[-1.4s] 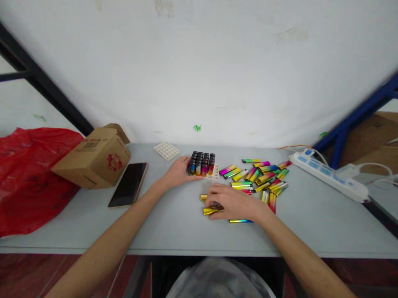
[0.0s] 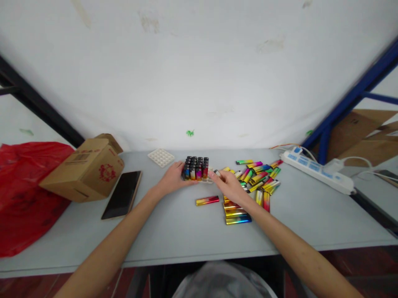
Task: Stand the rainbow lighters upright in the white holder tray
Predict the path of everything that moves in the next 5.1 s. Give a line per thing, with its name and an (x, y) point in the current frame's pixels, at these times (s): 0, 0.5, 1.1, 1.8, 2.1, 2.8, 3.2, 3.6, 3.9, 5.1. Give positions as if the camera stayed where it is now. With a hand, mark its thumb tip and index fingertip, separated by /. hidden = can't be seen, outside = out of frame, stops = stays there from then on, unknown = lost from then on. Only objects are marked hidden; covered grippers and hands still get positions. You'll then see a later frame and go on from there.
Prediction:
silver and gold lighter: (218, 175) (218, 177) (218, 178) (207, 176) (205, 176) stops
magenta and gold lighter: (225, 171) (225, 171) (225, 171) (225, 171) (225, 171) (225, 171) (222, 172) (230, 155) (229, 160) (223, 168)
right hand: (208, 172)/(221, 184) (208, 176)/(219, 188) (208, 177)/(211, 183) (209, 174)/(211, 179) (204, 177)/(207, 178) (226, 168)/(224, 164) (220, 174)/(217, 171) (227, 158)/(225, 158) (222, 158)/(224, 171) (222, 159)/(216, 174)

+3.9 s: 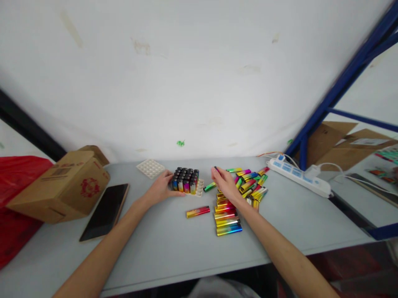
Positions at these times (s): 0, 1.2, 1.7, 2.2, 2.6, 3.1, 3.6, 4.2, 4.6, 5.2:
magenta and gold lighter: (217, 171) (212, 178) (207, 177) (203, 178) stops
green and gold lighter: (210, 187) (210, 187) (210, 187) (210, 187) (210, 187) (214, 174) (214, 176) (215, 179) (213, 180) (212, 175)
right hand: (212, 167)/(214, 181) (211, 169)/(207, 184) (208, 172)/(209, 173) (202, 177)/(204, 178) (206, 185)/(204, 179) (213, 175)/(209, 174) (210, 174)/(213, 174) (209, 177)/(216, 187) (205, 177)/(213, 187) (208, 175)/(208, 180)

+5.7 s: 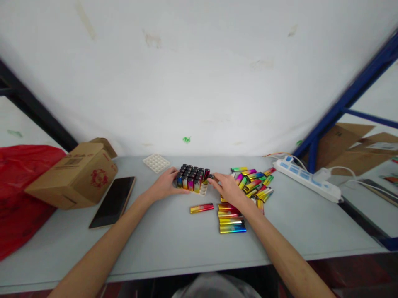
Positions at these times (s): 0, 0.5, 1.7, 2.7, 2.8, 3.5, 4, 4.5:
red and gold lighter: (201, 208) (201, 208) (214, 179) (216, 184) (216, 184) (208, 181) (205, 180) (205, 180)
right hand: (207, 179)/(211, 185) (199, 197)/(205, 194) (206, 178)/(208, 185) (207, 183)/(214, 191) (207, 182)/(213, 190) (206, 179)/(212, 187) (204, 186)/(209, 188) (228, 175)/(232, 172)

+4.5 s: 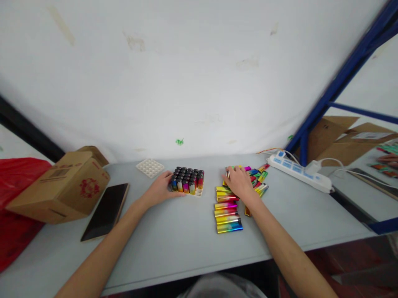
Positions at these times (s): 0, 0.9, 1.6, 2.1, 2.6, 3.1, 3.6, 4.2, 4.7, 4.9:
silver and gold lighter: (227, 176) (216, 171) (214, 176) (216, 177) (209, 184) (202, 186) (199, 186) stops
green and gold lighter: (233, 167) (233, 167) (233, 167) (233, 167) (233, 167) (233, 167) (233, 167) (224, 173) (217, 171) (216, 175)
right hand: (224, 174)/(227, 171) (213, 173)/(213, 169) (209, 177)/(215, 186) (210, 176)/(216, 185) (203, 181)/(209, 188) (197, 187)/(202, 191) (203, 181)/(210, 185) (224, 175)/(221, 172) (212, 169)/(212, 174) (207, 172)/(217, 183)

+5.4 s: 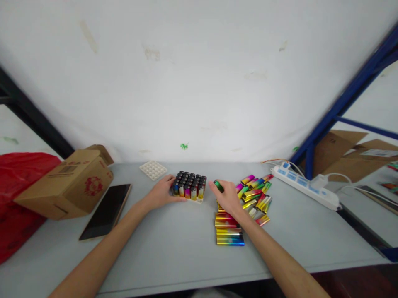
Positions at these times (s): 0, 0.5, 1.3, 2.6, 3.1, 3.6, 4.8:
white holder tray filled with lighters: (190, 189) (190, 189) (190, 189) (188, 185) (201, 172) (207, 165) (209, 164)
white holder tray: (154, 171) (154, 171) (154, 171) (154, 171) (154, 171) (154, 171) (199, 192)
green and gold lighter: (219, 186) (214, 190) (203, 192) (201, 191) (213, 175) (218, 167) (219, 166)
left hand: (186, 199)/(183, 185) (186, 199)/(183, 185) (186, 199)/(184, 184) (185, 195)/(180, 181) (199, 182)/(191, 172) (206, 173)/(197, 168) (188, 204)/(199, 185)
right hand: (210, 181)/(219, 193) (206, 189)/(205, 192) (201, 195)/(203, 195) (198, 198)/(204, 197) (221, 171)/(222, 180) (227, 167)/(223, 183) (225, 198)/(224, 196)

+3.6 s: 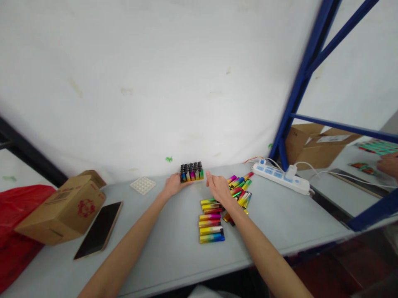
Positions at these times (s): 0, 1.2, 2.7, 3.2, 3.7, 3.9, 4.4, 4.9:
white holder tray: (143, 185) (183, 199) (186, 198) stops
green and gold lighter: (208, 201) (209, 199) (200, 188) (201, 189) (197, 186) (195, 185) (183, 189) (183, 190)
left hand: (192, 182)/(185, 179) (175, 213)/(184, 194) (182, 209)/(175, 196) (182, 209)/(177, 193) (183, 211)/(180, 195) (187, 210)/(183, 194) stops
right hand: (207, 173)/(206, 188) (210, 202)/(210, 201) (196, 179)/(201, 195) (199, 179)/(202, 196) unknown

